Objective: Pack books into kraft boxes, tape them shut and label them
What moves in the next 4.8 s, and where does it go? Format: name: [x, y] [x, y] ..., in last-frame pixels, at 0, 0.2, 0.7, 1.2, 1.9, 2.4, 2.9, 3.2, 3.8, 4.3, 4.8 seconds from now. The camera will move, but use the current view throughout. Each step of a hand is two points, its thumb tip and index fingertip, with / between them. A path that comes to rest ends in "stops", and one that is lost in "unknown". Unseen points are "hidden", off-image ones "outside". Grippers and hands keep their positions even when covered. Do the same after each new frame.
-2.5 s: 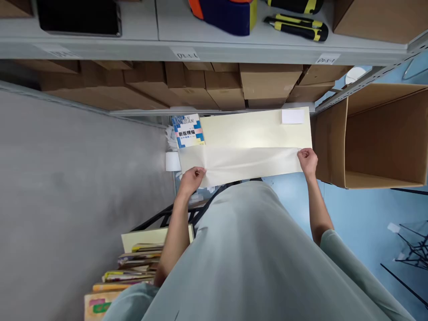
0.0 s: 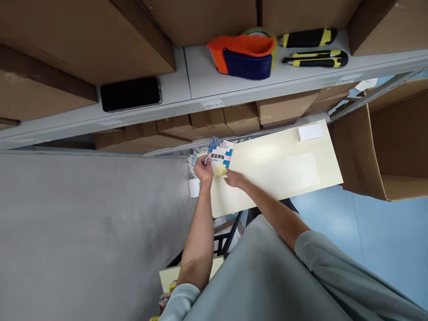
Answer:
blue and white paperback book: [219, 156] [236, 147] [300, 166] [299, 167] [304, 166] [293, 168] [281, 174] stops
yellow and black utility knife: [316, 60] [316, 60] [316, 60] [316, 60] [316, 60] [316, 60] [316, 60] [316, 60] [316, 60] [311, 58] [292, 167]
left hand: [210, 160]/[208, 156] [231, 155]/[228, 152] [293, 171]/[287, 169] [288, 174]/[286, 173] [293, 174]/[291, 171] [283, 173]/[280, 178] unknown
right hand: [227, 179]/[225, 174] [249, 165]/[252, 156] [312, 172]/[309, 171] [315, 169]/[313, 168] [316, 164]/[315, 166] [288, 182]/[283, 184] [291, 180]/[287, 178] [290, 187]/[286, 183] [323, 82]/[318, 67] [323, 70]/[318, 58] [294, 171]/[294, 164]

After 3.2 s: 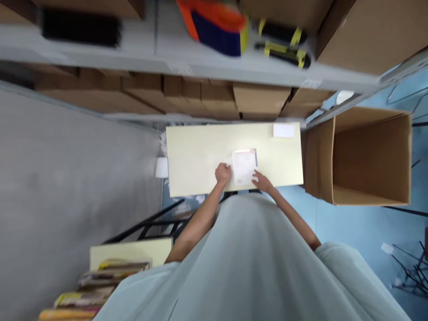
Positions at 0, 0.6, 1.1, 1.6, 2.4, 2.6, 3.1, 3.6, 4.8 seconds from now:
yellow and black utility knife: [284, 54] [284, 54] [277, 58] [257, 162] [242, 166] [240, 164] [236, 161] [234, 162] [236, 175]
left hand: [231, 166]/[228, 164] [254, 100]/[259, 97] [239, 119]/[244, 117] [231, 173]/[230, 172] [234, 172]/[235, 172] [229, 165]/[231, 166] [229, 154]/[226, 155] stops
right hand: [253, 181]/[250, 177] [280, 79]/[279, 65] [285, 70]/[284, 60] [259, 166]/[260, 159] [243, 171]/[245, 166] [241, 170]/[243, 164] [237, 167]/[238, 158] [236, 168]/[235, 161] [238, 183]/[236, 175]

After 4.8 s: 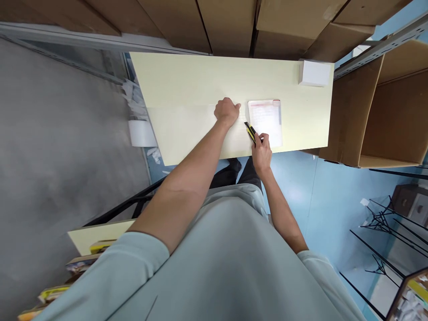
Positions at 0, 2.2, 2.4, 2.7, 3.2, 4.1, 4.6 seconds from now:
translucent white wrapping sheet: [235, 134] [235, 134] [235, 134] [235, 134] [235, 134] [263, 122] [266, 124]
yellow and black utility knife: [252, 134] [256, 163] [260, 164] [287, 135] outside outside outside
right hand: [257, 143]/[253, 133] [258, 171]/[257, 161] [263, 170]/[261, 161] [289, 147]/[291, 134] outside [278, 125]/[280, 124] [275, 123]/[285, 124]

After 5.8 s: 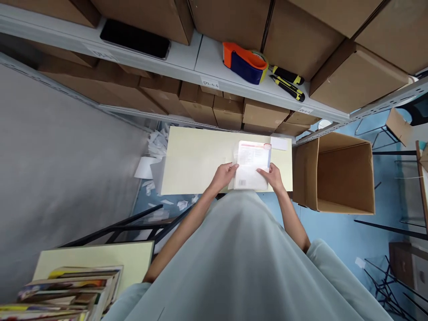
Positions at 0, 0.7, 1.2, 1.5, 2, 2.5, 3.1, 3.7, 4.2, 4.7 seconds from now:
blue and white paperback book: [253, 165] [236, 163] [239, 165] [229, 158] [232, 169] [219, 166] [183, 149] [181, 146] [185, 147] [185, 147]
translucent white wrapping sheet: [251, 165] [236, 163] [238, 165] [229, 158] [232, 169] [220, 166] [184, 149] [182, 145] [186, 147] [186, 147]
left hand: [240, 164]/[238, 172] [220, 162]/[221, 163] [230, 166]/[226, 165] [233, 165]/[229, 165] [225, 166]/[224, 168] [193, 166]/[195, 166] [160, 149]/[162, 152] [156, 147]/[158, 151] [136, 189]/[147, 187] [101, 292]/[121, 282]
right hand: [257, 169]/[262, 166] [245, 166]/[248, 167] [251, 162]/[254, 158] [230, 174]/[232, 171] [242, 168]/[242, 168] [228, 165]/[230, 164] [185, 148]/[192, 149] [188, 149]/[194, 148] [171, 180]/[174, 177] [141, 255]/[147, 245]

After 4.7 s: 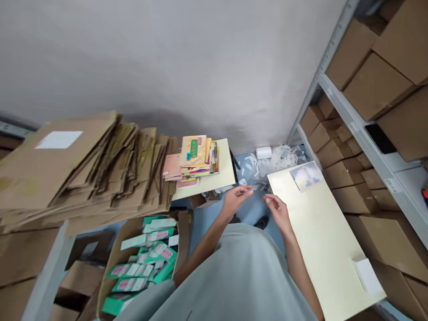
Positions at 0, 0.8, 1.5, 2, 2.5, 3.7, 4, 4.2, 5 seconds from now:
small kraft box with white label: [57, 156] [57, 156] [68, 166] [211, 173] [299, 209] [336, 239] [339, 240] [343, 241] [329, 226]
left hand: [253, 192]/[249, 195] [68, 225]/[90, 216] outside [111, 218]/[126, 218] [268, 198]/[270, 184] [323, 222]/[317, 213] [323, 219]/[322, 217] [332, 212]/[330, 212] [328, 220]/[329, 219]
right hand: [266, 199]/[264, 196] [91, 217]/[109, 212] [32, 192]/[57, 186] [236, 190]/[244, 189] [317, 283]/[319, 278] [377, 283]/[371, 283] [379, 286]/[371, 281] [373, 289]/[367, 285] [324, 248]/[337, 250]

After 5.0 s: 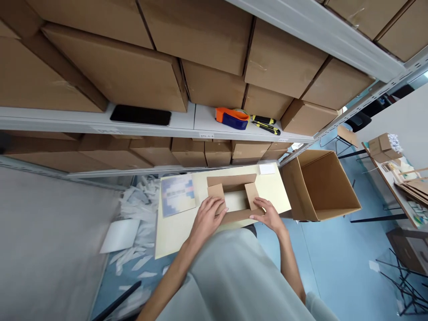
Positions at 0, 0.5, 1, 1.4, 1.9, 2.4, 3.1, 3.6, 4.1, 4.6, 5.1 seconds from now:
orange and blue tape dispenser: [232, 119] [232, 119] [232, 119] [232, 119] [232, 119] [232, 119] [232, 119] [232, 119] [227, 119] [230, 176] [232, 206]
left hand: [226, 208]/[226, 203] [226, 213]/[224, 204] [222, 204]/[208, 179] [217, 202]/[219, 198] [217, 197]/[217, 196] [216, 201]/[216, 198] [203, 199]/[205, 196] [216, 151]/[218, 149] [222, 132]/[226, 133] [219, 193]/[219, 190] [212, 218]/[212, 209]
right hand: [248, 217]/[251, 201] [253, 204]/[253, 197] [254, 194]/[258, 171] [252, 194]/[251, 190] [253, 189]/[253, 190] [249, 192]/[252, 190] [249, 187]/[250, 182] [242, 141]/[242, 134] [233, 125]/[231, 117] [225, 189]/[229, 180] [219, 221]/[222, 212]

